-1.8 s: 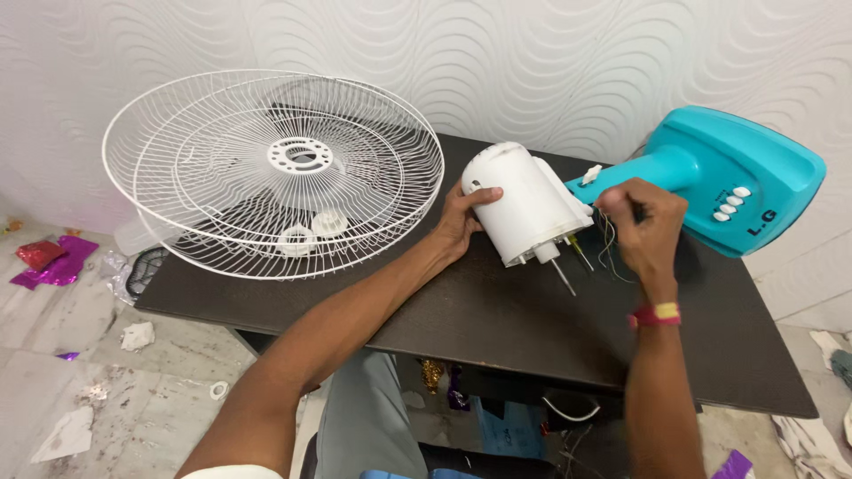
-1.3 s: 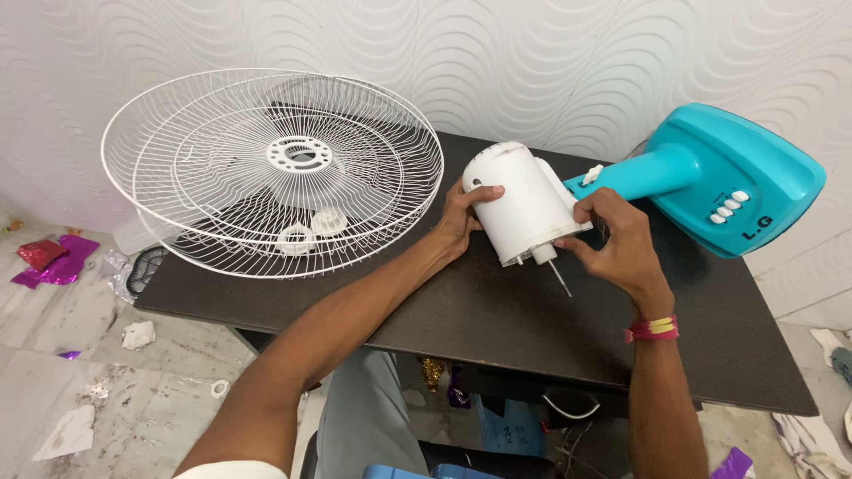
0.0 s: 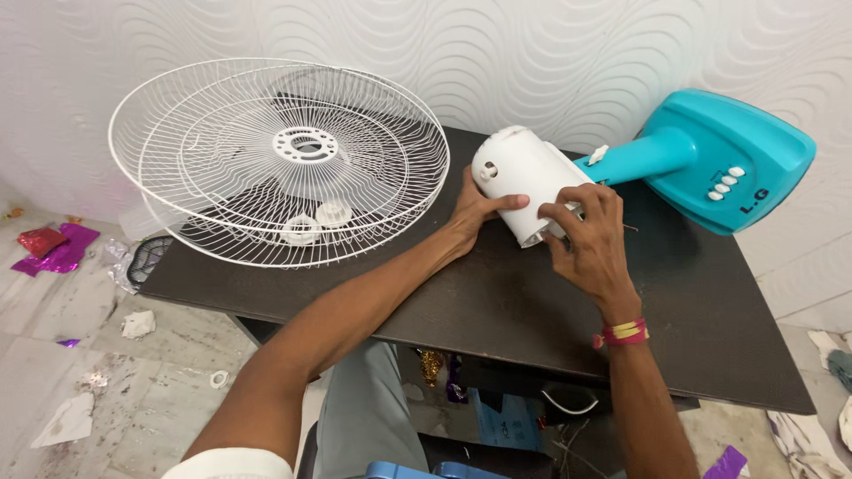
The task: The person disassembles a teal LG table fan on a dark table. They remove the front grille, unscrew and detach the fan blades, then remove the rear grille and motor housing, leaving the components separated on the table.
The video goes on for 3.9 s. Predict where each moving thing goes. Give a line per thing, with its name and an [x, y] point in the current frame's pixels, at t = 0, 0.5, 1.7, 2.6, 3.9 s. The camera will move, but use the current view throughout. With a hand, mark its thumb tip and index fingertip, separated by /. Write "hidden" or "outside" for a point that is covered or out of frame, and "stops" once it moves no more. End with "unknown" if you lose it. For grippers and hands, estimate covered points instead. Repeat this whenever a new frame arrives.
left hand: [522, 201]/[488, 163] [510, 183]/[482, 167] [504, 177]/[489, 173] [508, 197]/[483, 152] [479, 156]/[490, 153]
right hand: [546, 238]/[543, 213] [542, 230]/[536, 210] [536, 212]/[527, 207] [512, 246]/[490, 258] [544, 231]/[561, 224]

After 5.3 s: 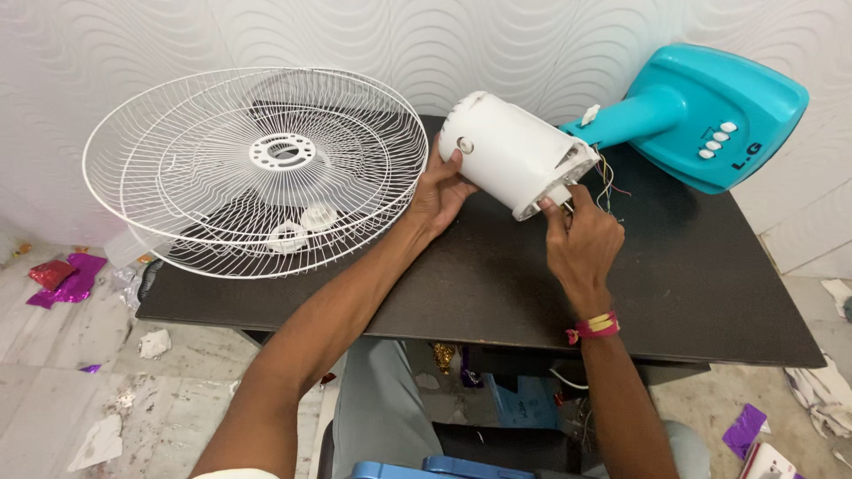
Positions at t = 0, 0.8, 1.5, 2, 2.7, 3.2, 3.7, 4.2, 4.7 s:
white plastic motor cover: [510, 150] [508, 144] [453, 99] [359, 73] [480, 90] [459, 94] [446, 89] stops
left hand: [459, 154]/[458, 121] [473, 131]/[448, 107] [436, 111]/[377, 86] [417, 94]/[319, 78] [502, 121]/[474, 68] [467, 127]/[486, 73] [481, 155]/[474, 89] [479, 280]/[474, 274] [419, 288]/[405, 274]
right hand: [542, 199]/[562, 192] [543, 201]/[563, 194] [545, 199]/[564, 192] [540, 204]/[556, 196] [533, 210]/[552, 202] stops

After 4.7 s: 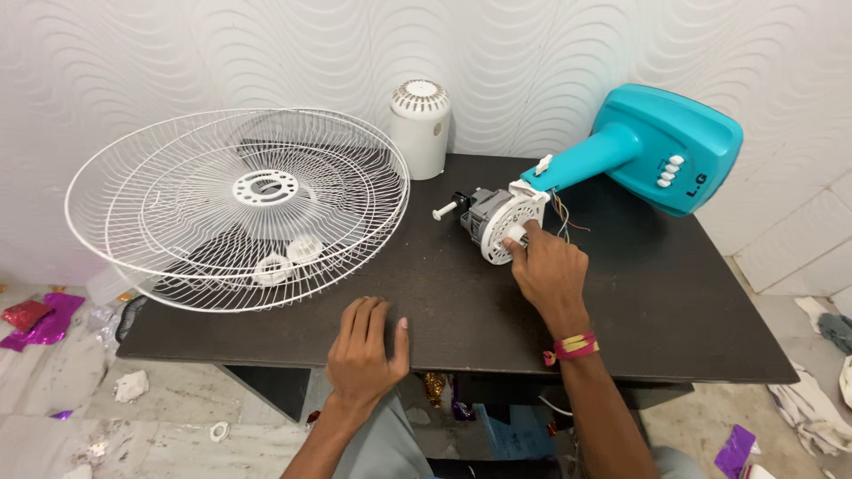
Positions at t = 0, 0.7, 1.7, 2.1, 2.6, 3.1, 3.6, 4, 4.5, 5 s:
yellow-handled screwdriver: hidden hidden hidden hidden hidden hidden hidden [548, 250] [551, 252] [617, 250]
left hand: [400, 317]/[386, 305] [397, 318]/[383, 301] [396, 319]/[383, 303] [396, 319]/[383, 303] [401, 317]/[387, 301] [463, 295]/[450, 241] [511, 282]/[511, 210] [503, 279]/[506, 203] [493, 267]/[511, 205] [493, 266]/[511, 206]
right hand: [506, 241]/[528, 231] [506, 241]/[526, 230] [503, 241]/[525, 227] [504, 243]/[525, 229] [506, 242]/[527, 231] [510, 244]/[535, 233] [528, 255]/[542, 244] [602, 254]/[607, 250] [570, 264]/[572, 265] [626, 213]/[618, 215]

